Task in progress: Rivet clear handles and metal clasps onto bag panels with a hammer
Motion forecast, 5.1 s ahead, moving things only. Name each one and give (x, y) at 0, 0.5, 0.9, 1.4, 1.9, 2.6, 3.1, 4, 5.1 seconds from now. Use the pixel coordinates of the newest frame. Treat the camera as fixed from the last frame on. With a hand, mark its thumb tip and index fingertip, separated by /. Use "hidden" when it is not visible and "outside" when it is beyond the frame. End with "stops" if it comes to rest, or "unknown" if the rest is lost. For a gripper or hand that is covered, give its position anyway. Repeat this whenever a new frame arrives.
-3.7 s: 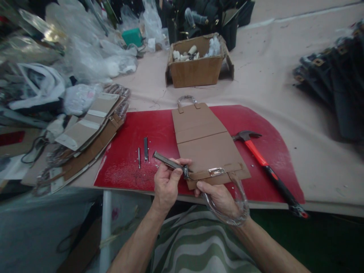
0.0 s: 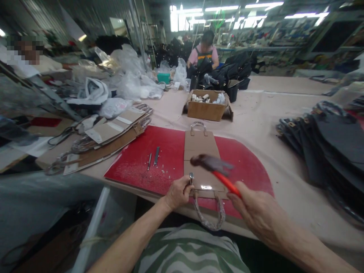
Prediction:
tan bag panel with handles: (202, 161) (202, 161) (202, 161) (209, 161) (211, 159) (212, 158) (210, 159) (206, 165) (199, 161)
claw hammer with red and black handle: (233, 189) (245, 192) (253, 194) (260, 196) (260, 196) (260, 196) (260, 196) (260, 196) (262, 201)
two-pronged metal punch: (191, 179) (192, 181) (195, 180) (189, 178) (209, 168) (213, 165) (215, 166) (221, 174) (226, 190)
left hand: (191, 186)/(195, 182) (193, 188)/(196, 184) (194, 187)/(197, 182) (189, 184)/(191, 181) (210, 177)/(212, 175) (214, 174)/(215, 174) (216, 176)/(217, 175) (217, 183)/(220, 180) (218, 194)/(223, 192)

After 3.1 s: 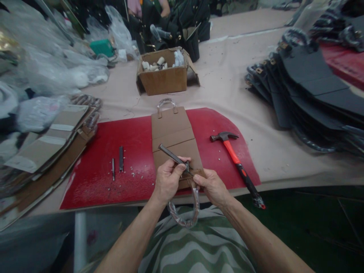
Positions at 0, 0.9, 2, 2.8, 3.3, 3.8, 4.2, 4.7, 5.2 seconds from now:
two-pronged metal punch: (174, 157) (182, 162) (196, 173) (200, 172) (185, 164) (171, 157) (99, 147) (93, 168) (93, 168)
left hand: (184, 163)/(187, 160) (189, 169)/(191, 164) (195, 178)/(199, 174) (195, 178)/(200, 177) unknown
right hand: (194, 175)/(195, 183) (196, 185)/(196, 187) (238, 167)/(239, 166) unknown

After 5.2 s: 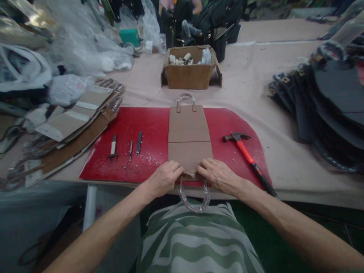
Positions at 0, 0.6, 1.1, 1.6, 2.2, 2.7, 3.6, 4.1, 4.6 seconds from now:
tan bag panel with handles: (189, 142) (189, 141) (193, 134) (192, 135) (191, 136) (191, 136) (192, 136) (194, 140) (195, 139)
flat dark chisel punch: (139, 143) (139, 143) (139, 143) (139, 138) (153, 139) (180, 153) (184, 156) (183, 161) (178, 158)
left hand: (177, 173)/(181, 174) (172, 179)/(185, 173) (179, 167)/(186, 162) (142, 145)/(136, 145) (159, 144)/(156, 142) (186, 156)/(185, 152) (188, 159)/(187, 155) (188, 164)/(186, 160) (184, 161)/(180, 157)
right hand: (203, 173)/(200, 174) (209, 185)/(200, 173) (203, 166)/(202, 156) (203, 168)/(201, 157) (204, 170)/(202, 157) (204, 169)/(202, 156) (210, 169)/(216, 156) (220, 166)/(221, 165) (228, 164)/(222, 162)

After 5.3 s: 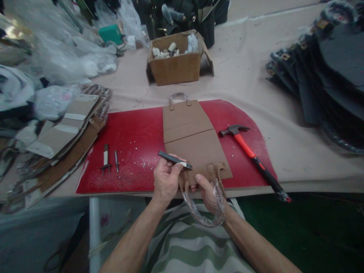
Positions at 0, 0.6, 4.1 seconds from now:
left hand: (181, 162)/(177, 158) (185, 165)/(182, 162) (187, 164)/(189, 161)

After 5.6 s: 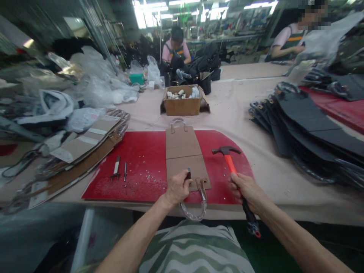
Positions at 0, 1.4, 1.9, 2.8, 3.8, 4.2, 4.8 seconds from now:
claw hammer with red and black handle: (237, 180) (206, 174) (207, 172) (207, 172) (207, 173) (207, 173) (211, 169)
flat dark chisel punch: (188, 174) (188, 176) (173, 172) (176, 175) (177, 177) (178, 178) (181, 178)
left hand: (189, 179)/(191, 177) (190, 180)/(191, 177) (178, 174)/(177, 172) (180, 177)/(180, 175) (181, 178)/(182, 176) (183, 179)/(184, 177) (185, 180)/(186, 177)
right hand: (231, 173)/(232, 180) (201, 174)/(206, 175) (199, 176)/(204, 175) (198, 176)/(204, 176) (199, 176)/(204, 176) (199, 176)/(204, 175) (207, 165)/(211, 175)

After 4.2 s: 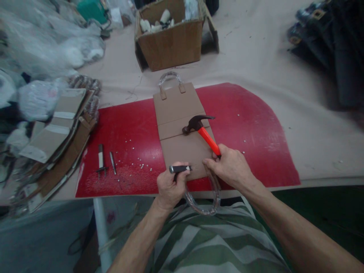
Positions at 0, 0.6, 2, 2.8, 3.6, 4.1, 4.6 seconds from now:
claw hammer with red and black handle: (220, 155) (228, 155) (234, 158) (226, 153) (223, 154) (224, 154) (276, 166)
flat dark chisel punch: (180, 168) (184, 168) (191, 167) (128, 152) stops
thin round metal punch: (113, 163) (113, 163) (113, 163) hidden (185, 165) (186, 166) (192, 168)
left hand: (186, 170)/(188, 165) (189, 171)/(191, 167) (192, 173)/(193, 168) (113, 157)/(111, 159) (188, 163)/(184, 159) (187, 164)/(186, 162) (194, 171)/(198, 167)
right hand: (208, 159)/(215, 156) (222, 148)/(229, 163) (218, 156)/(230, 165) (212, 152)/(220, 156) (214, 155)/(220, 155) (214, 155)/(220, 156) (257, 166)/(264, 182)

